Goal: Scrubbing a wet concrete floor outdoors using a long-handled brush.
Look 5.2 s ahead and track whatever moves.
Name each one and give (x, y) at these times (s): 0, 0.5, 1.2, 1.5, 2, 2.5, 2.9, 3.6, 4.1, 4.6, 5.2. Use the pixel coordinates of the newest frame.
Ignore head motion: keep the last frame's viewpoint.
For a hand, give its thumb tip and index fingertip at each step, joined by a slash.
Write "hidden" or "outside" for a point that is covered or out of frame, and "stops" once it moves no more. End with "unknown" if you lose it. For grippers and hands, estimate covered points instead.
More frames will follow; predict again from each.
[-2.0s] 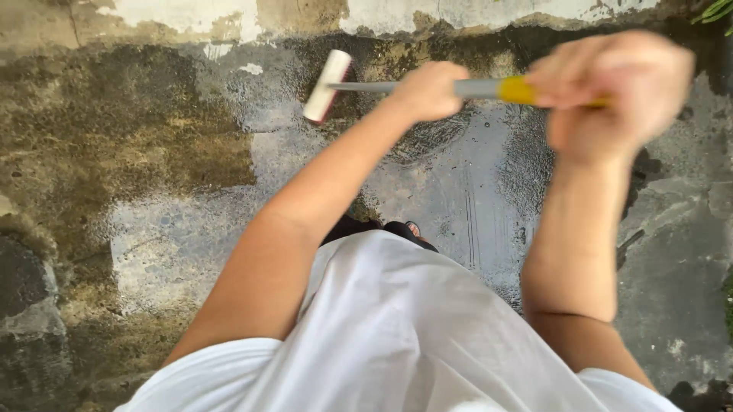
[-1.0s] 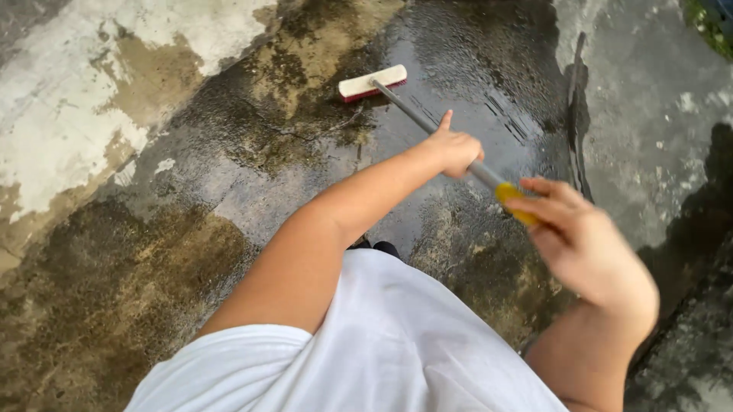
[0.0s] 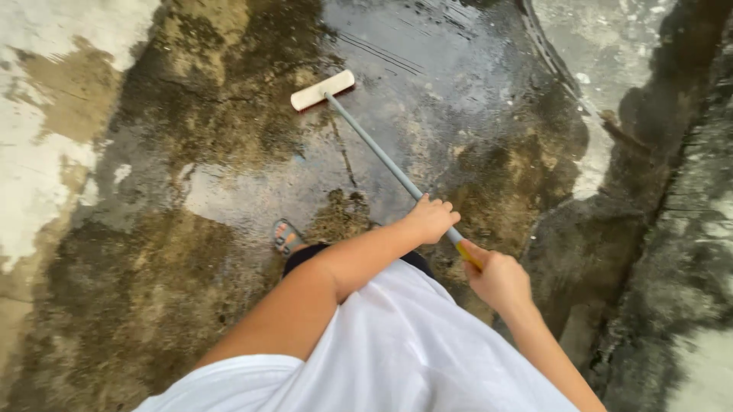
long-handled scrub brush with white head, grey pole and yellow grip: (384, 158) (296, 67) (325, 182) (362, 252) (297, 121) outside (229, 48) outside outside (239, 106) (353, 287)
left hand: (437, 231)/(451, 225) (316, 190)/(323, 170) (359, 254)/(368, 232) (386, 289)/(398, 267) (314, 215)/(325, 200) (196, 120)/(209, 102) (183, 74)/(195, 59) outside (138, 56)/(149, 47) (222, 202)/(238, 193) (355, 320)/(369, 315)
right hand: (465, 262)/(460, 239) (331, 133)/(338, 119) (378, 263)/(379, 249) (435, 390)/(436, 368) (342, 219)/(345, 204) (258, 68)/(266, 67) (272, 174)/(281, 155) outside (234, 28)/(249, 27) (265, 222)/(279, 211) outside

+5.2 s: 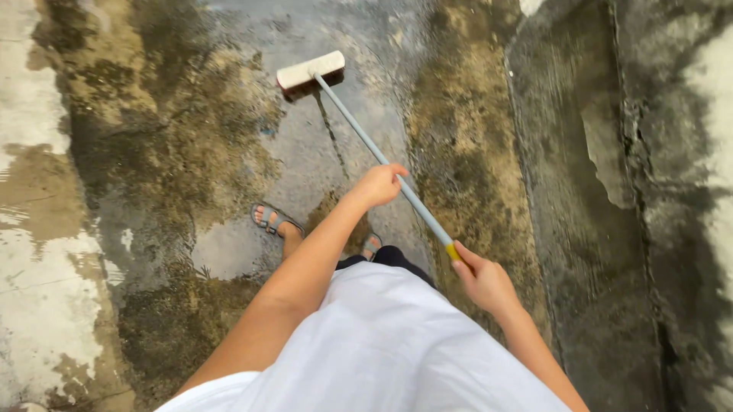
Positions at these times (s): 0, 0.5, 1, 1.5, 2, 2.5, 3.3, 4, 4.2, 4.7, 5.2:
long-handled scrub brush with white head, grey pole and yellow grip: (374, 151) (405, 163) (286, 2) (378, 44) outside outside outside outside outside outside outside
left hand: (396, 183)/(404, 173) (373, 204)/(380, 197) (311, 137)/(320, 129) (340, 82)/(348, 74) (337, 14)/(341, 8) outside outside outside outside outside outside
right hand: (455, 264)/(457, 243) (499, 272)/(495, 254) (346, 70)/(344, 61) (475, 132)/(474, 125) (485, 14)/(482, 4) outside outside outside outside outside outside

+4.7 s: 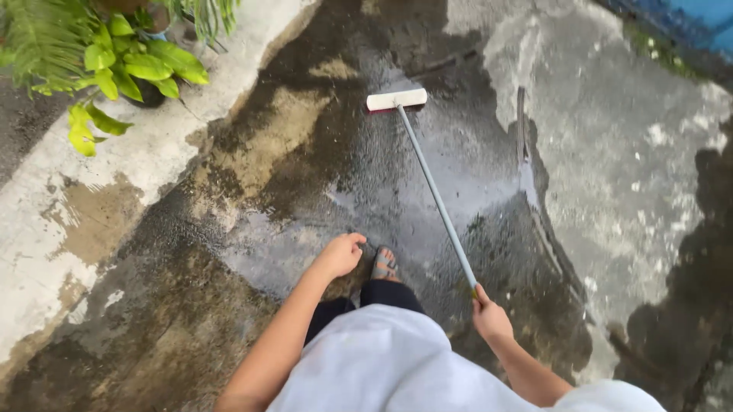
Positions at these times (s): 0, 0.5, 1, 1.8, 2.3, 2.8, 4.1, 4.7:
long-handled scrub brush with white head, grey pole and yellow grip: (434, 191) (400, 63) (386, 190) (324, 127) (283, 75) (318, 123) (403, 46) outside
left hand: (358, 251)/(363, 241) (349, 235)/(352, 223) (320, 204)/(327, 196) (244, 206)/(253, 198) (228, 202)/(237, 194) (223, 196)/(232, 188) (347, 68)/(352, 64) outside
right hand: (475, 301)/(477, 283) (428, 125)/(428, 123) (432, 306)/(439, 287) (356, 221)/(363, 209) (301, 127)/(305, 137) (342, 216)/(347, 200) (437, 137)/(442, 125) outside

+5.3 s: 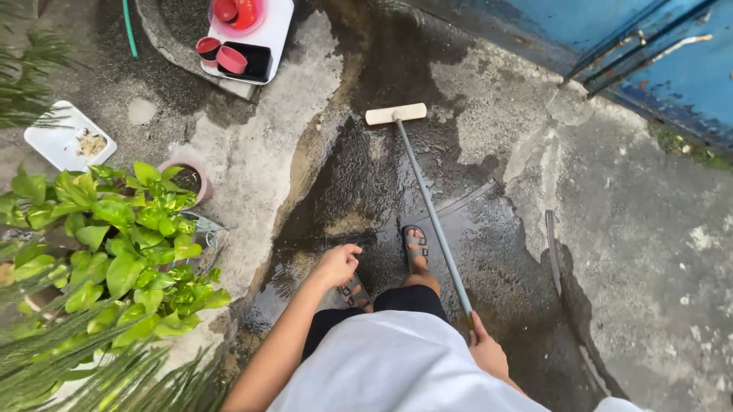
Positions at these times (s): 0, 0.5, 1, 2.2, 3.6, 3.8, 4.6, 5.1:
long-handled scrub brush with white head, grey pole and yellow grip: (431, 209) (423, 59) (459, 44) outside outside outside outside outside
left hand: (354, 262)/(359, 251) (394, 225)/(393, 215) (403, 236)/(399, 223) outside outside outside outside outside
right hand: (469, 328)/(473, 307) (453, 116)/(451, 112) (498, 32)/(495, 35) outside outside outside outside outside

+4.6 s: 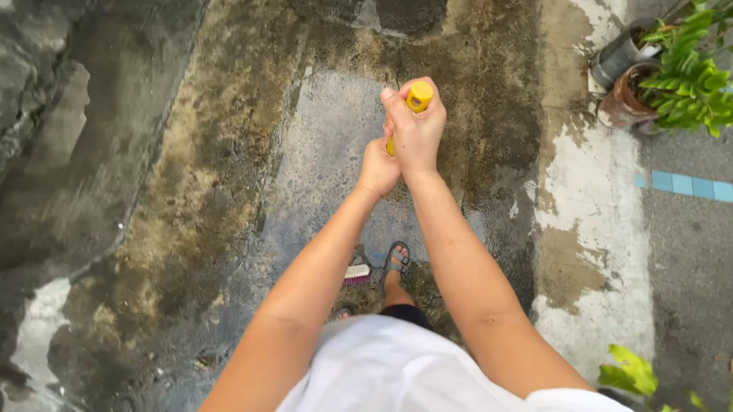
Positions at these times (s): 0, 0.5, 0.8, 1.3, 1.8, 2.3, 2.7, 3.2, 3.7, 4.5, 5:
long-handled scrub brush with white head, grey pole and yellow grip: (391, 147) (459, 69) (408, 39) outside outside outside outside outside outside outside outside
left hand: (413, 151)/(409, 151) (479, 80)/(462, 79) (458, 47)/(445, 50) (449, 9)/(443, 0) outside outside outside outside outside outside outside
right hand: (388, 90)/(403, 98) outside/(496, 5) outside/(464, 14) outside outside outside outside outside outside outside outside

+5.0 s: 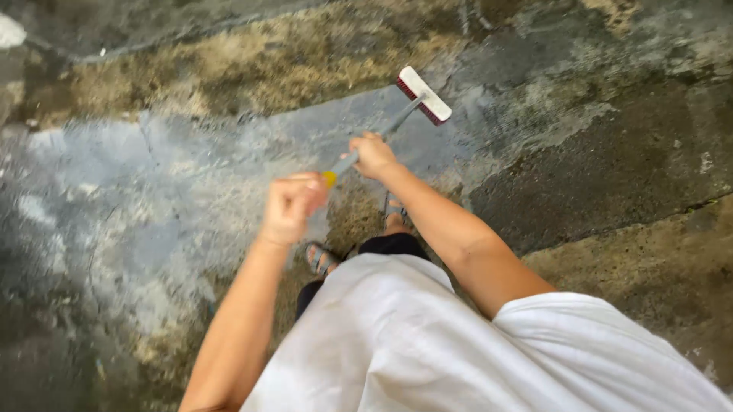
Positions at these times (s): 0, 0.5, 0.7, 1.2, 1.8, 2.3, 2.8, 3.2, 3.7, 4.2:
long-handled scrub brush with white head, grey pole and yellow grip: (387, 133) (208, 231) (265, 168) (435, 14) (305, 123) (18, 282) (192, 158) (372, 100) (378, 102) (290, 156)
left hand: (314, 186)/(313, 207) (105, 408)/(144, 351) (158, 285)/(214, 270) (399, 31)/(391, 74) (211, 145)/(226, 176) outside (96, 223)/(114, 250) (320, 131)/(304, 150) (332, 136)/(312, 153) (176, 189)/(179, 209)
right hand: (345, 161)/(353, 153) (228, 220)/(224, 213) (269, 166)/(279, 162) (404, 58)/(406, 50) (301, 148)/(302, 137) (100, 255)/(104, 245) (208, 185)/(226, 168) (351, 128)/(355, 117) (359, 134)/(363, 122) (273, 172)/(277, 166)

